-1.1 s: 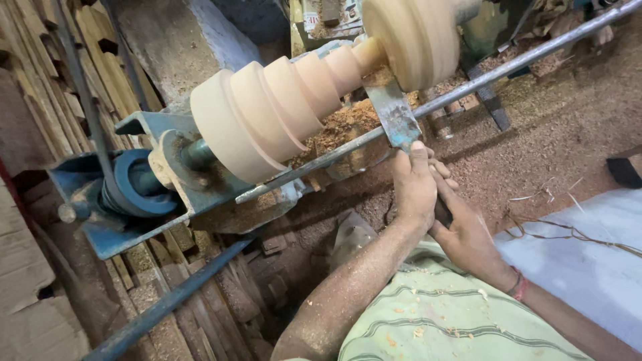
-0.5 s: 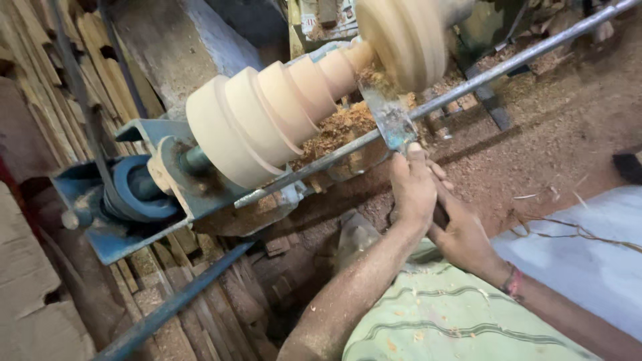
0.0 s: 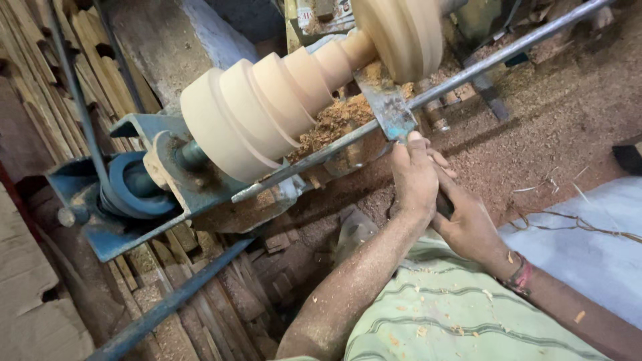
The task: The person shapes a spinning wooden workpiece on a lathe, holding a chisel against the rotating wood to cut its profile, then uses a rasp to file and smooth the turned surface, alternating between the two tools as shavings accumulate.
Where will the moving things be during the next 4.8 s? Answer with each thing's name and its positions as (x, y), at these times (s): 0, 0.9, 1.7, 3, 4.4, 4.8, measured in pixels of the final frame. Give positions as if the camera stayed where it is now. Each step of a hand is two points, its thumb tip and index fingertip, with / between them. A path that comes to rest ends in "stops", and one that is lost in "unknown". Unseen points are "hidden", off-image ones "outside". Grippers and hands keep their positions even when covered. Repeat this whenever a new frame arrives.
wide flat chisel with blue and black handle: (403, 134) (403, 132) (416, 150) (397, 135) stops
left hand: (414, 133)/(427, 144) (412, 133)/(423, 144) (423, 149)/(440, 162) (402, 133)/(417, 147) stops
right hand: (425, 212)/(430, 164) (421, 215)/(427, 164) (435, 226)/(441, 174) (420, 220)/(425, 170) (412, 215)/(421, 169) (412, 219)/(422, 172)

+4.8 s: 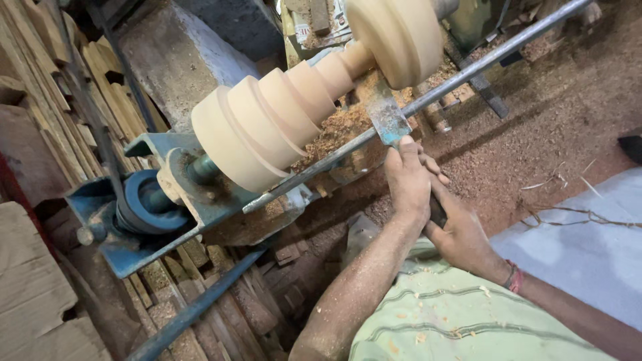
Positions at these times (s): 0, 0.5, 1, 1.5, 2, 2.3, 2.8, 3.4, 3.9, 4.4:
wide flat chisel with blue and black handle: (399, 139) (404, 137) (405, 138) (403, 137) (445, 178) (470, 187) (479, 190) (428, 165) (428, 170) (432, 179)
left hand: (405, 139)/(420, 151) (409, 134)/(424, 146) (411, 136)/(425, 148) (409, 136)/(423, 146) (443, 184)/(450, 193) (388, 123)/(385, 108) (352, 70)/(333, 32) (375, 139)/(369, 124) (410, 190)/(403, 186) (472, 178)/(459, 151)
right hand: (421, 222)/(427, 175) (432, 218)/(434, 170) (431, 217)/(435, 170) (430, 218)/(431, 171) (480, 250)/(483, 200) (507, 255)/(509, 205) (518, 257)/(517, 206) (467, 235)/(468, 186) (464, 229)/(459, 191) (461, 222)/(436, 201)

